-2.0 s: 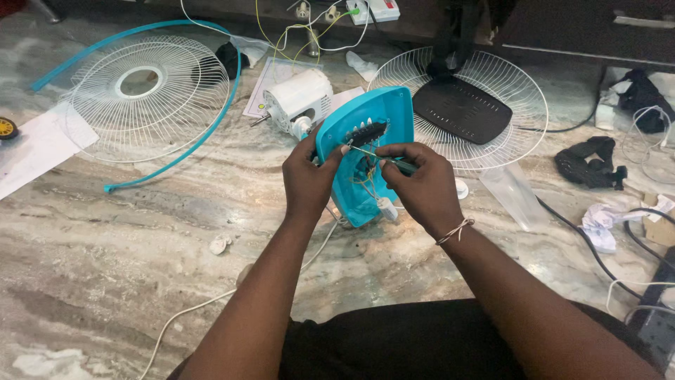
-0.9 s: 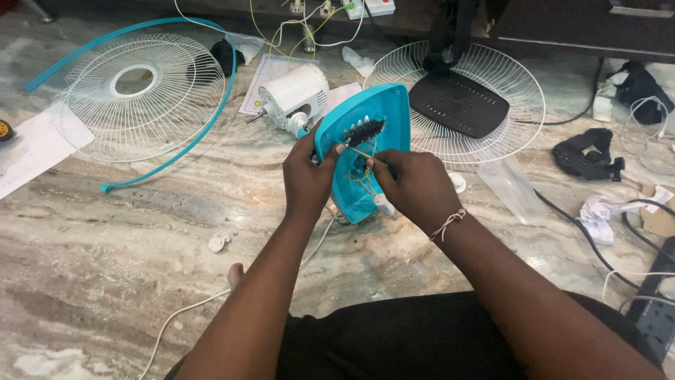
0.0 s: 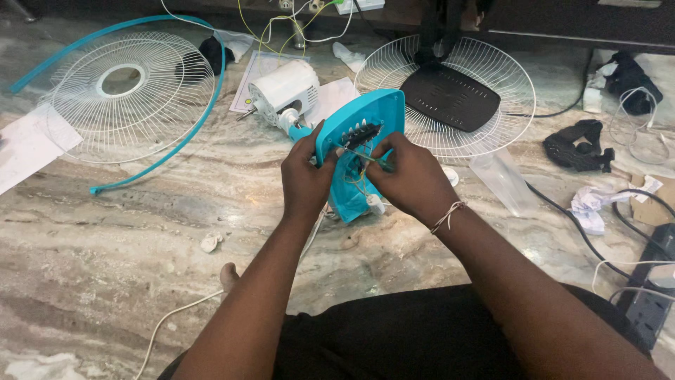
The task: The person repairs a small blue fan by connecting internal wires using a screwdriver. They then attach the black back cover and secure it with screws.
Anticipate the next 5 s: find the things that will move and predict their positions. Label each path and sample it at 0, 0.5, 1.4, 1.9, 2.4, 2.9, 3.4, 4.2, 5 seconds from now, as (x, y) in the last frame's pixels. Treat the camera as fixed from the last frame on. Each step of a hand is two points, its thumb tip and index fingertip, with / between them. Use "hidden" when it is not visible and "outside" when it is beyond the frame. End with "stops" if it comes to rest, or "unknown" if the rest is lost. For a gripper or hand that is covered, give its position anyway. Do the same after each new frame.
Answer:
green-handled screwdriver: (377, 161) (368, 169) (374, 173) (366, 172) (364, 171) (366, 166) (375, 171) (368, 162) (370, 168)
right hand: (371, 169)/(383, 158) (367, 173)/(374, 166) (365, 173)/(370, 168) (367, 168)/(363, 178) (364, 169)/(367, 173) (362, 161)/(368, 167) (363, 170)/(369, 167) (365, 170)/(372, 168) (362, 170)/(363, 163)

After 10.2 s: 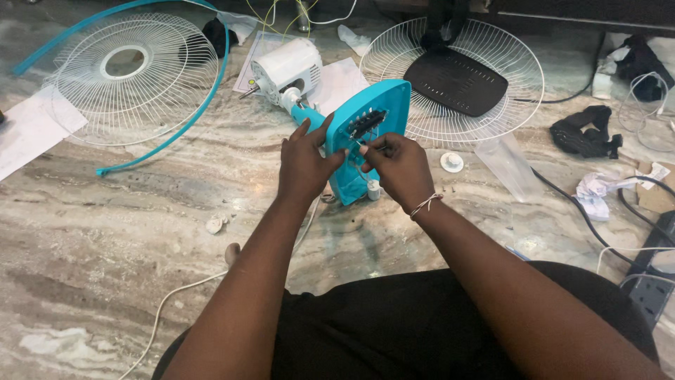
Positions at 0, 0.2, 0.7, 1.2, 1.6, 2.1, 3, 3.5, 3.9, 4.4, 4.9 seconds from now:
green-handled screwdriver: (372, 149) (371, 160) (366, 205) (358, 213) (393, 211) stops
left hand: (347, 155)/(337, 115) (342, 171)/(330, 118) (299, 221)/(296, 214) (295, 219)/(295, 216) (334, 197)/(324, 211) (332, 183)/(331, 193) (360, 143)/(362, 123) (367, 141)/(367, 128) (357, 140)/(350, 136) (358, 142)/(351, 140) (349, 151)/(343, 138)
right hand: (361, 149)/(364, 150) (363, 165)/(373, 155) (378, 212)/(376, 204) (356, 222)/(365, 205) (334, 215)/(339, 204) (340, 191)/(340, 181) (395, 126)/(389, 123) (379, 133)/(372, 132) (374, 134)/(367, 133) stops

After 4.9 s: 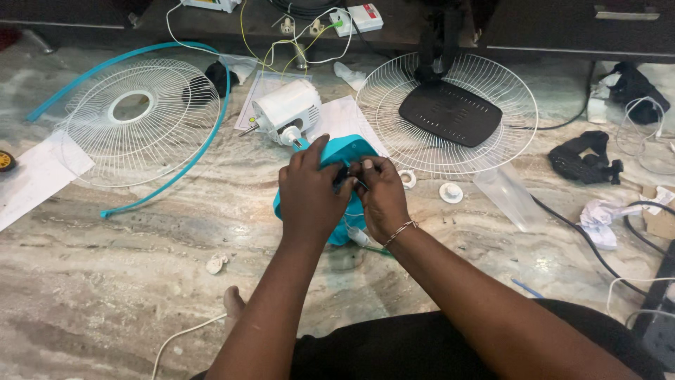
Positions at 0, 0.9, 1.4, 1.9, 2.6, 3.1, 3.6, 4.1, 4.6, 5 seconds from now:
left hand: (343, 181)/(337, 169) (327, 168)/(335, 160) (340, 163)/(333, 136) (345, 160)/(331, 159) (352, 167)/(333, 152) (350, 167)/(335, 155) (343, 166)/(326, 155) stops
right hand: (366, 160)/(362, 161) (364, 167)/(360, 169) (342, 172)/(348, 181) (344, 175)/(361, 180) (347, 178)/(356, 168) (346, 184)/(354, 172) (371, 166)/(365, 165) (357, 170)/(355, 163) (352, 168)/(355, 159) (350, 168)/(353, 161)

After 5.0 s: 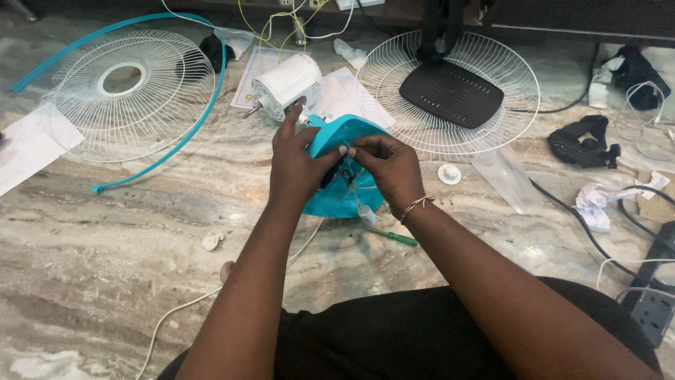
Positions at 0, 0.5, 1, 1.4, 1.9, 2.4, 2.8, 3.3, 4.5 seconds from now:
green-handled screwdriver: (392, 235) (392, 235) (392, 235) (392, 235) (388, 234) (387, 190) (364, 180) (357, 179) (356, 174)
right hand: (352, 152)/(354, 146) (354, 151)/(352, 150) (350, 157)/(351, 152) (373, 199)/(380, 194) (404, 236)/(407, 229) (393, 193)/(403, 203) (369, 182)/(376, 190) (364, 182)/(372, 190) (365, 167)/(375, 168)

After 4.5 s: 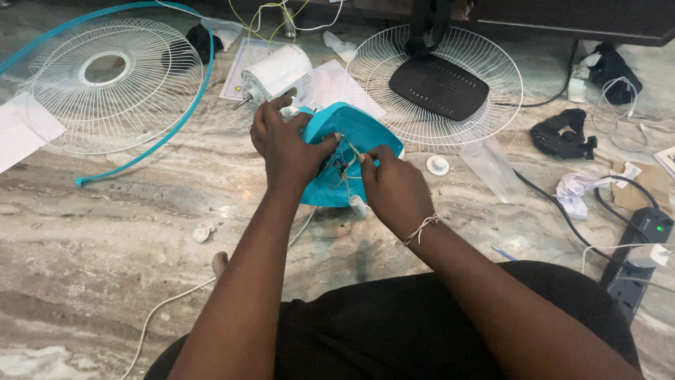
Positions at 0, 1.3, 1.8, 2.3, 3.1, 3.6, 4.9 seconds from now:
right hand: (362, 158)/(371, 160) (353, 159)/(359, 162) (361, 150)/(360, 160) (362, 153)/(367, 162) (360, 154)/(352, 162) (359, 148)/(362, 146) (363, 152)/(368, 147)

